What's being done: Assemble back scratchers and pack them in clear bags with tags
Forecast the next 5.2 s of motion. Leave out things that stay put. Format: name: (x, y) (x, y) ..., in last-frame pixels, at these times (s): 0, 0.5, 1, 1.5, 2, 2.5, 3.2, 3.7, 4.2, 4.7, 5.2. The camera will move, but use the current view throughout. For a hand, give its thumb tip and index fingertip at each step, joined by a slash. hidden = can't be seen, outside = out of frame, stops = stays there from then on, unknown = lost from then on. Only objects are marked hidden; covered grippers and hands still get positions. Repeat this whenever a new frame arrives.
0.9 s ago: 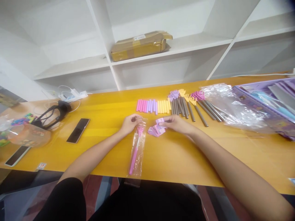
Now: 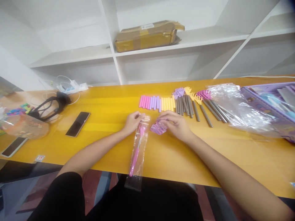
pink back scratcher in clear bag: (138, 149) (140, 157) (140, 158) (146, 161) (150, 163) (150, 163) (150, 163) (151, 163) (154, 164) (156, 165) (156, 166)
small pink paper tag: (159, 120) (160, 120) (160, 119) (161, 118) (164, 116) (160, 119) (158, 124) (158, 125) (158, 126) (156, 127) (155, 125)
left hand: (145, 113)/(140, 120) (150, 117)/(145, 125) (147, 116)/(146, 124) (154, 127)/(154, 122) (155, 130)/(158, 119) (147, 123)/(157, 118) (148, 126)/(157, 118) (150, 127)/(158, 117) (159, 133)/(160, 123) (159, 131)/(162, 129) (157, 127)/(161, 125)
right hand: (160, 121)/(157, 123) (154, 126)/(147, 123) (155, 127)/(148, 124) (158, 118)/(157, 120) (167, 113)/(164, 119) (162, 118)/(162, 114) (161, 122)/(158, 122) (164, 118)/(162, 113) (163, 118)/(162, 114) (160, 127)/(158, 127) (159, 128)/(159, 126)

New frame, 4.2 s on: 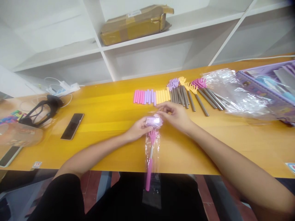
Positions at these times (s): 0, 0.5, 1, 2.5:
pink back scratcher in clear bag: (151, 160) (153, 160) (153, 161) (158, 168)
small pink paper tag: (153, 121) (151, 122) (150, 121) (156, 132)
left hand: (155, 128)/(156, 118) (154, 126)/(157, 124) (151, 122)/(156, 120) (156, 138)/(162, 131)
right hand: (157, 112)/(156, 108) (155, 122)/(153, 122) (154, 123)/(154, 121) (158, 169)/(158, 160)

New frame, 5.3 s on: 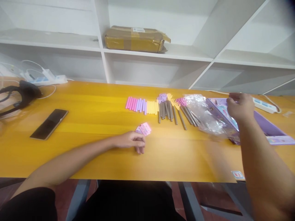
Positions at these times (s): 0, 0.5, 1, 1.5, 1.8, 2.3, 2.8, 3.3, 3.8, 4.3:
pink handle grip: (128, 103) (128, 103) (128, 103) (128, 103) (128, 103) (128, 103) (127, 102) (127, 102) (118, 102) (133, 129)
telescopic metal rod with pink claw: hidden hidden hidden hidden hidden (189, 109) (190, 111) (193, 107) (206, 97) (161, 118)
left hand: (146, 145)/(142, 147) (136, 149)/(134, 143) (136, 147)/(134, 142) (134, 147)/(134, 142) (136, 147)/(135, 141) (127, 110)/(126, 108) (127, 105)/(126, 101) (126, 104)/(125, 101) (118, 103)/(117, 107) (129, 131)/(130, 130)
right hand: (226, 98)/(223, 96) (188, 104)/(185, 104) (180, 112)/(182, 115) (181, 111)/(181, 112) (188, 113)/(189, 114) (192, 114)/(193, 115) (189, 115)/(193, 116) (191, 112)/(194, 114) (198, 103)/(198, 100) (163, 111)/(158, 117)

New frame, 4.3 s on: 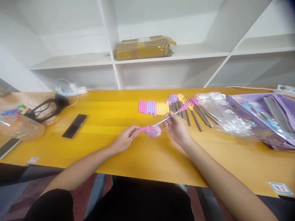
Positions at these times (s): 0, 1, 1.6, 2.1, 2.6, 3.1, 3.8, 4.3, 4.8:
pink handle grip: (142, 130) (135, 129) (134, 127) (135, 130) (134, 132) (135, 134) (139, 142) (139, 143) (128, 113)
telescopic metal rod with pink claw: (169, 117) (167, 121) (167, 117) (167, 124) (165, 127) (162, 130) (156, 140) (155, 141) (147, 111)
left hand: (138, 131)/(140, 130) (136, 130)/(137, 130) (134, 126)/(135, 130) (137, 129)/(136, 131) (137, 132)/(135, 133) (139, 134)/(137, 135) (144, 143)/(143, 142) (144, 145)/(144, 143) (133, 114)/(130, 115)
right hand: (170, 111)/(166, 117) (164, 119)/(160, 123) (198, 106)/(170, 109) (194, 103)/(178, 111) (180, 110)/(172, 117) (172, 115)/(167, 122) (160, 126)/(158, 136) (158, 127)/(160, 139) (158, 116)/(157, 103)

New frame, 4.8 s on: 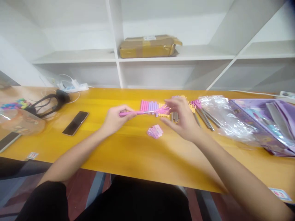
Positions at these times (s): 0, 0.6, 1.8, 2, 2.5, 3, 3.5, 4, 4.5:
pink handle grip: (131, 113) hidden (97, 76) (96, 74) (92, 72) (91, 71) (101, 73) (141, 91) (141, 91)
telescopic metal rod with pink claw: (151, 112) (157, 94) (178, 76) (176, 76) (179, 74) (179, 71) (177, 73) (152, 92) (155, 92)
left hand: (137, 113)/(134, 115) (149, 101)/(140, 104) (102, 77)/(101, 80) (100, 75)/(99, 78) (96, 75)/(93, 77) (96, 76)/(88, 78) (105, 76)/(99, 80) (136, 89)/(134, 95) (142, 94)/(137, 97)
right hand: (162, 117)/(162, 104) (178, 95)/(162, 90) (257, 81)/(246, 78) (253, 84)/(243, 81) (259, 85)/(247, 76) (261, 75)/(248, 75) (244, 76)/(238, 80) (169, 97)/(158, 94) (168, 96)/(161, 96)

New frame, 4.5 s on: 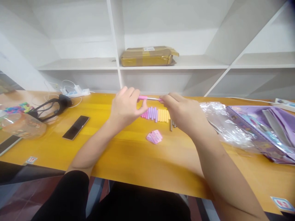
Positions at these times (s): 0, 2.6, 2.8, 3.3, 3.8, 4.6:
pink handle grip: (141, 98) (81, 76) (80, 76) (76, 76) (149, 98) (148, 98)
telescopic metal rod with pink claw: (154, 99) (190, 73) (192, 74) (190, 75) (171, 97) (168, 99)
left hand: (142, 100)/(138, 103) (90, 76)/(86, 78) (87, 76)/(85, 77) (82, 77)/(82, 76) (153, 96)/(145, 94) (153, 102)/(150, 99)

